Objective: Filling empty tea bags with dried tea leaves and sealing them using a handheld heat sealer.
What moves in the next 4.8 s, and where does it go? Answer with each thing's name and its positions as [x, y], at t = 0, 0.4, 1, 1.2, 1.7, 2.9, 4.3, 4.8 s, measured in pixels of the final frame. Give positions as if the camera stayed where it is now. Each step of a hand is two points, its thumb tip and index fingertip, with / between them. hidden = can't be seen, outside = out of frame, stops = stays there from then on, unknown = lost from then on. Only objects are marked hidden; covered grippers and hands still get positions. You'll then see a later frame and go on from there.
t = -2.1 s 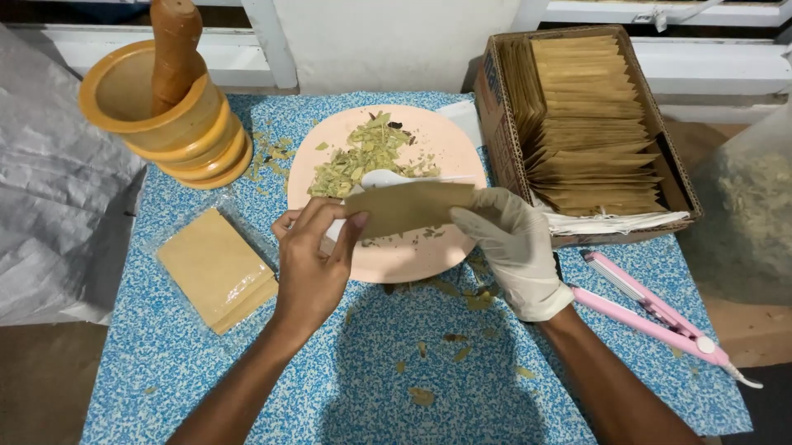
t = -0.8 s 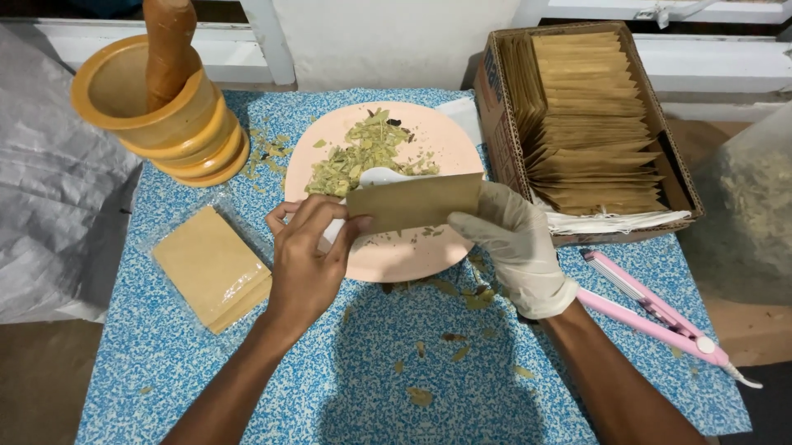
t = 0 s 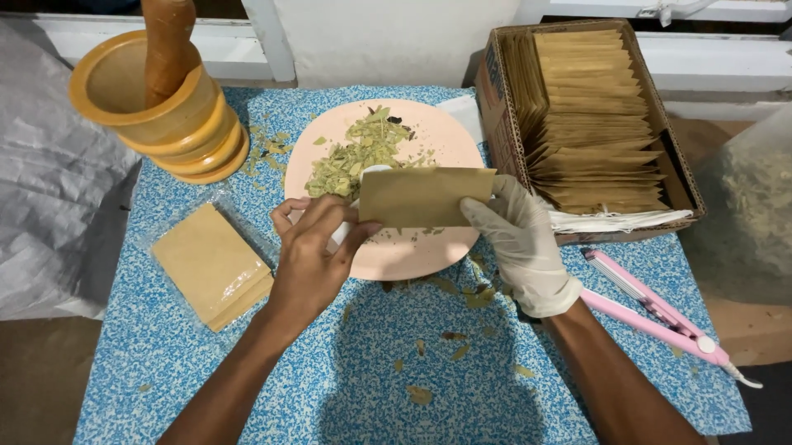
brown paper pouch: [426, 198] [425, 198] [417, 211] [418, 216] [420, 217] [413, 221] [383, 239] [375, 264]
white filled tea bag: [343, 225] [341, 227] [338, 197] [342, 202] [347, 199] [345, 196] [405, 186] [412, 219]
left hand: [376, 227]/[367, 225] [374, 224]/[367, 227] [358, 214]/[349, 208] [349, 214]/[357, 214] [352, 210]/[361, 212] [347, 209]/[357, 210] [414, 286]/[382, 191] [418, 317]/[416, 232]
right hand: [456, 201]/[462, 183] [464, 201]/[444, 185] [483, 229]/[446, 211] [444, 224]/[438, 215] [463, 215]/[448, 228] [462, 216]/[439, 220] [442, 252]/[389, 237] [411, 254]/[381, 240]

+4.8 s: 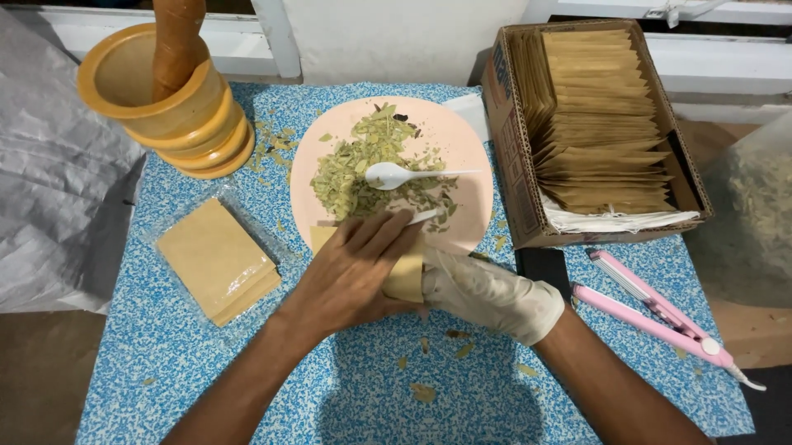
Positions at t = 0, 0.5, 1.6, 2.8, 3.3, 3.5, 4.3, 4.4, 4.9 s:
brown paper pouch: [381, 262] [371, 255] [367, 239] [361, 237] [365, 243] [361, 240] [370, 254] stops
white filled tea bag: [418, 218] [411, 215] [449, 205] [428, 233] [422, 236] [420, 231] [414, 246] [413, 246] [406, 247]
left hand: [423, 316]/[422, 231] [423, 302]/[413, 221] [422, 284]/[389, 198] [417, 282]/[376, 192] [420, 285]/[386, 194] [418, 284]/[385, 193] [416, 320]/[400, 213] [416, 323]/[400, 213] [422, 325]/[406, 215]
right hand: [418, 253]/[387, 238] [421, 241]/[434, 194] [434, 227]/[456, 198] [405, 255]/[409, 218] [408, 257]/[417, 220] [422, 250]/[429, 215] [424, 257]/[404, 245] [423, 259]/[405, 248] [413, 274]/[396, 267]

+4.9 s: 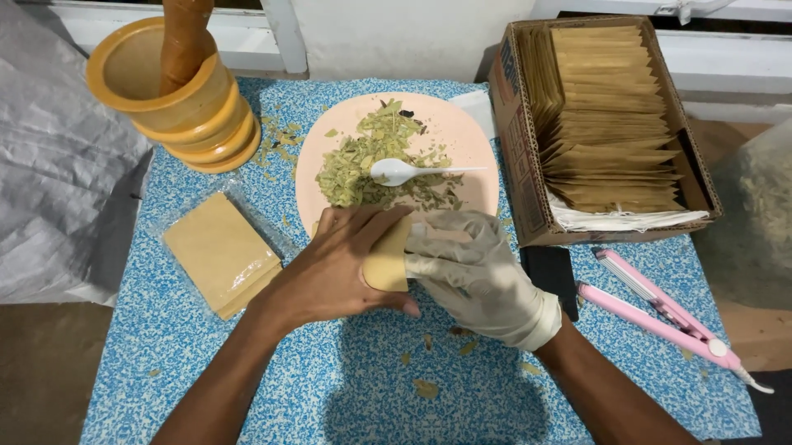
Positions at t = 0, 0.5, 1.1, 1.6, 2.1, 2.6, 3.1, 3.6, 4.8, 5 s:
brown paper pouch: [376, 253] [380, 255] [390, 262] [396, 269] [394, 265] [395, 263] [401, 254] [403, 267] [405, 270] [399, 258]
left hand: [424, 322]/[410, 212] [423, 323]/[413, 214] [434, 328]/[423, 230] [441, 334]/[430, 241] [434, 319]/[423, 234] [438, 322]/[422, 235] [445, 331]/[425, 214] [435, 324]/[427, 231] [438, 336]/[428, 239] [434, 324]/[422, 224]
right hand: [417, 272]/[400, 264] [425, 262]/[403, 254] [423, 262]/[400, 255] [417, 263]/[394, 256] [418, 262]/[396, 257] [420, 265]/[398, 262] [427, 260]/[406, 257] [429, 259]/[410, 258] [425, 255]/[407, 256] [435, 255]/[419, 258]

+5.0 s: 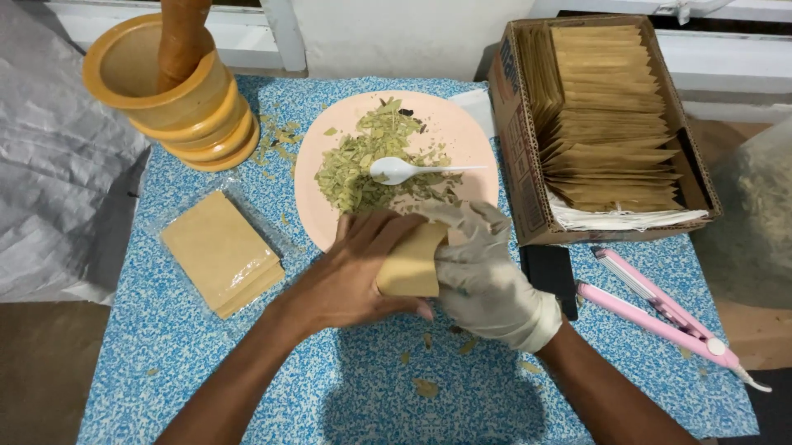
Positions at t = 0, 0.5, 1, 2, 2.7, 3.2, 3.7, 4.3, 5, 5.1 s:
brown paper pouch: [398, 258] [389, 247] [388, 248] [388, 244] [392, 248] [394, 247] [387, 237] stops
left hand: [434, 325]/[421, 224] [426, 314]/[412, 210] [429, 316]/[415, 209] [430, 316]/[413, 204] [432, 315]/[414, 205] [432, 315]/[414, 208] [429, 301]/[406, 197] [433, 295]/[409, 198] [429, 279]/[401, 196] [429, 283]/[403, 197]
right hand: [435, 255]/[419, 258] [442, 231]/[456, 206] [439, 239]/[434, 233] [471, 237]/[449, 263] [440, 247]/[460, 297] [460, 241]/[434, 247] [453, 232]/[440, 235] [453, 225]/[443, 223] [451, 225]/[444, 213] [440, 227]/[433, 212]

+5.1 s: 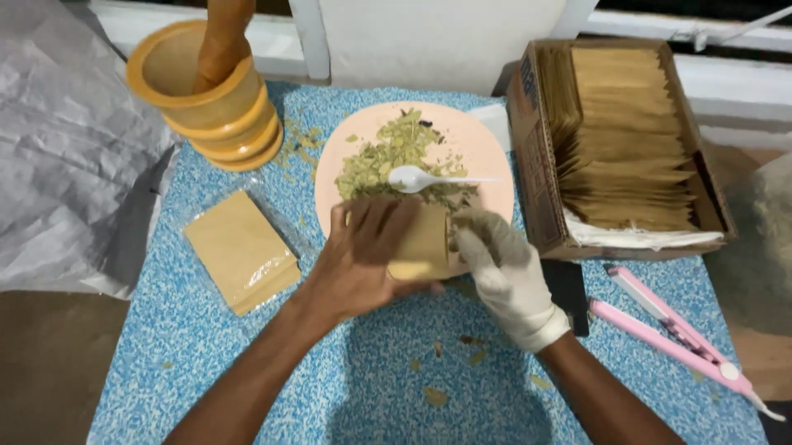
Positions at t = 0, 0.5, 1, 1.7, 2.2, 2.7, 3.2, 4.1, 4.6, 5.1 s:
brown paper pouch: [403, 241] [423, 247] [432, 233] [432, 232] [435, 234] [437, 239] stops
left hand: [444, 288]/[422, 202] [448, 320]/[438, 211] [438, 246]/[422, 223] [428, 234]/[419, 231] [426, 236]/[417, 234] [418, 228]/[411, 240] [418, 225]/[410, 241] [413, 220]/[410, 222] [414, 219]/[412, 220] [407, 213]/[408, 218]
right hand: [457, 233]/[450, 218] [424, 257]/[425, 239] [440, 241]/[448, 216] [425, 252]/[433, 250] [423, 247]/[431, 234] [430, 251]/[431, 232] [441, 247]/[437, 238] [427, 253]/[427, 232] stops

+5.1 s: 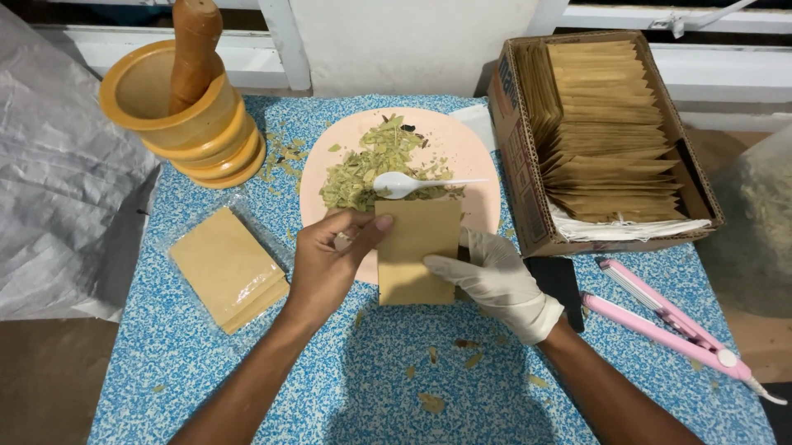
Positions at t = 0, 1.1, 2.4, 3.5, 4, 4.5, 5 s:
brown paper pouch: [417, 251] [412, 259] [411, 232] [420, 260] [434, 269] stops
left hand: [389, 221]/[391, 226] [391, 224]/[386, 236] [439, 272]/[394, 188] [420, 253]/[413, 251] [420, 262]/[414, 262] stops
right hand: [412, 262]/[411, 242] [405, 264]/[408, 248] [427, 306]/[412, 283] [435, 253]/[435, 240] [449, 258]/[445, 244] [570, 306]/[571, 265] [629, 326]/[654, 282]

